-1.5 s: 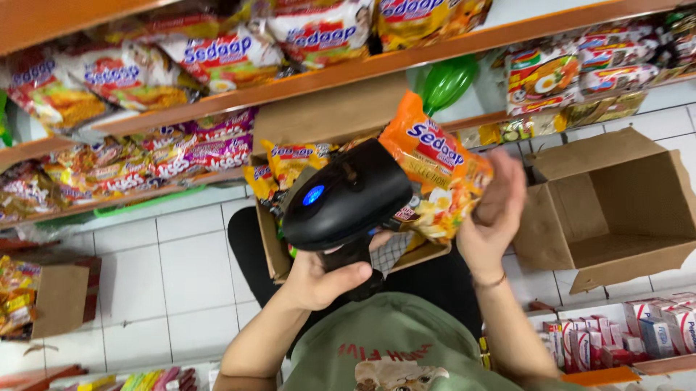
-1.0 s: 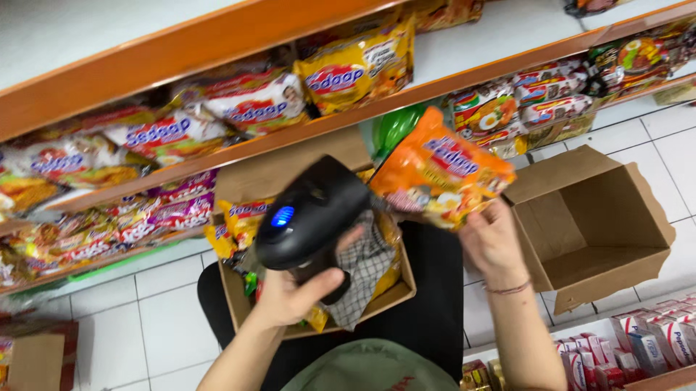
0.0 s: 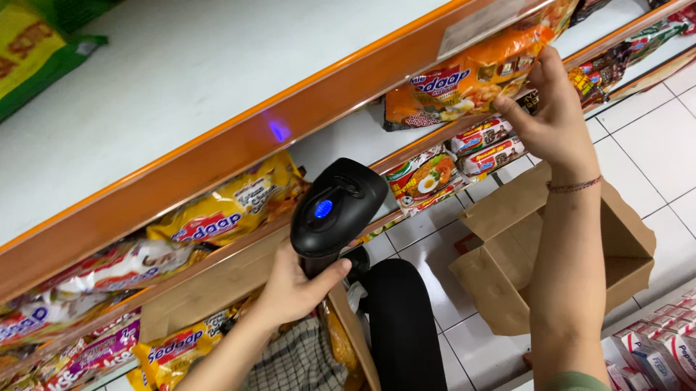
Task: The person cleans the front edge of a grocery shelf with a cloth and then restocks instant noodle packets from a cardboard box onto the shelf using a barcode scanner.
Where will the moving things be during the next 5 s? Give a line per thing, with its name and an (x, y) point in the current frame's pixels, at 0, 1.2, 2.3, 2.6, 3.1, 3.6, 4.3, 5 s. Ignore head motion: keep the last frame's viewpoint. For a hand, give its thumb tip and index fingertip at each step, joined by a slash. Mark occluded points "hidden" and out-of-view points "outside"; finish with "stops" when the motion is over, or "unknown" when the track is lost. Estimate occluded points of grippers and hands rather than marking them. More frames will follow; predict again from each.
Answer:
black barcode scanner: (338, 206) (374, 195) outside outside outside outside outside outside
orange Sedaap noodle packet: (484, 74) (450, 75) (346, 163) stops
yellow Sedaap noodle packet: (179, 350) (179, 350) (179, 350) (179, 350) (179, 327) (187, 338) (272, 373) (277, 375)
left hand: (347, 264)/(347, 234) (378, 244)/(377, 221) outside outside outside outside outside outside
right hand: (494, 101)/(525, 52) (390, 111)/(486, 46) (331, 337)/(358, 292) (294, 372)/(289, 355) (175, 359)/(194, 314) (212, 341)/(209, 332) (313, 371)/(324, 376) (308, 369)/(297, 345)

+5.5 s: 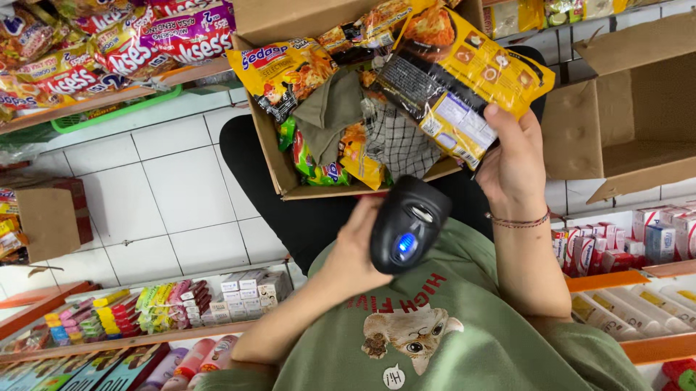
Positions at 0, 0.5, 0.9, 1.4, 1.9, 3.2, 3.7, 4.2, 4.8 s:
black barcode scanner: (409, 225) (428, 245) (430, 228) (450, 262) (393, 111) outside outside (341, 87) (308, 134)
yellow Sedaap noodle packet: (462, 81) (475, 85) (489, 82) (492, 115) (543, 64) outside outside outside hidden
left hand: (403, 258)/(392, 208) (428, 279)/(417, 229) (422, 259)/(425, 206) (429, 278)/(457, 211) (409, 184)/(433, 87) outside outside (355, 141)/(352, 124) (323, 176)/(316, 151)
right hand: (491, 108)/(486, 80) (502, 104)/(497, 75) (471, 128)/(515, 95) (447, 187)/(459, 150) (566, 120)/(605, 50) outside outside (520, 6)/outside (436, 34)/outside

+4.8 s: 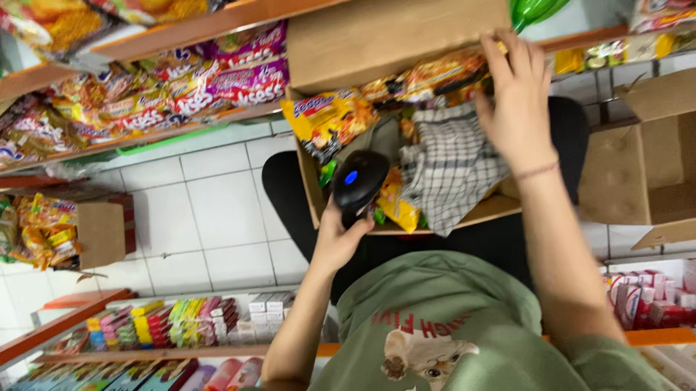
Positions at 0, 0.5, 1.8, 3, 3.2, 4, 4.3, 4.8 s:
black barcode scanner: (360, 182) (348, 145) (392, 120) stops
yellow Sedaap noodle packet: (444, 73) (514, 87) (521, 204) (503, 181) (439, 218) (516, 141) (594, 149) (586, 190)
olive green cloth: (381, 139) (381, 139) (388, 132) (395, 177) (417, 156) (480, 227) (401, 188) (399, 190)
checkered cloth: (451, 163) (451, 163) (451, 163) (451, 163) (451, 163) (451, 163) (451, 163) (471, 148)
left hand: (370, 219)/(363, 196) (364, 179)/(337, 140) (371, 139)/(366, 128) (354, 203)/(374, 172) (372, 195)/(394, 165) (463, 283)/(489, 247) (389, 211)/(379, 179) (446, 179)/(471, 137)
right hand: (479, 98)/(487, 45) (536, 96)/(568, 50) (591, 179)/(506, 162) (540, 183)/(513, 135) (464, 204)/(456, 162) (591, 180)/(520, 136) outside/(676, 103) (659, 211)/(626, 160)

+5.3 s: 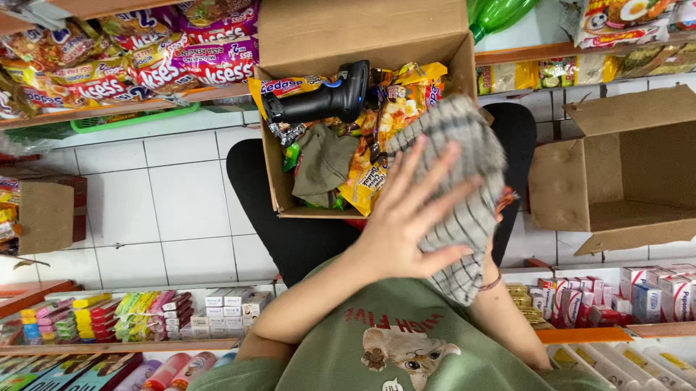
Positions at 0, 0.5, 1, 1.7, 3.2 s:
yellow Sedaap noodle packet: (505, 199) (467, 181) (476, 179) (474, 186) (390, 169)
checkered cloth: (457, 190) (421, 173) (351, 173) (402, 158) (385, 113)
left hand: (471, 254)/(477, 184) (427, 217)/(422, 168) (344, 194)/(333, 158) (420, 244)/(424, 177) (318, 157)/(318, 161)
right hand: (499, 195)/(447, 160) (492, 191)/(438, 156) (526, 217)/(454, 134) (426, 220)/(431, 166) (458, 158)/(445, 153)

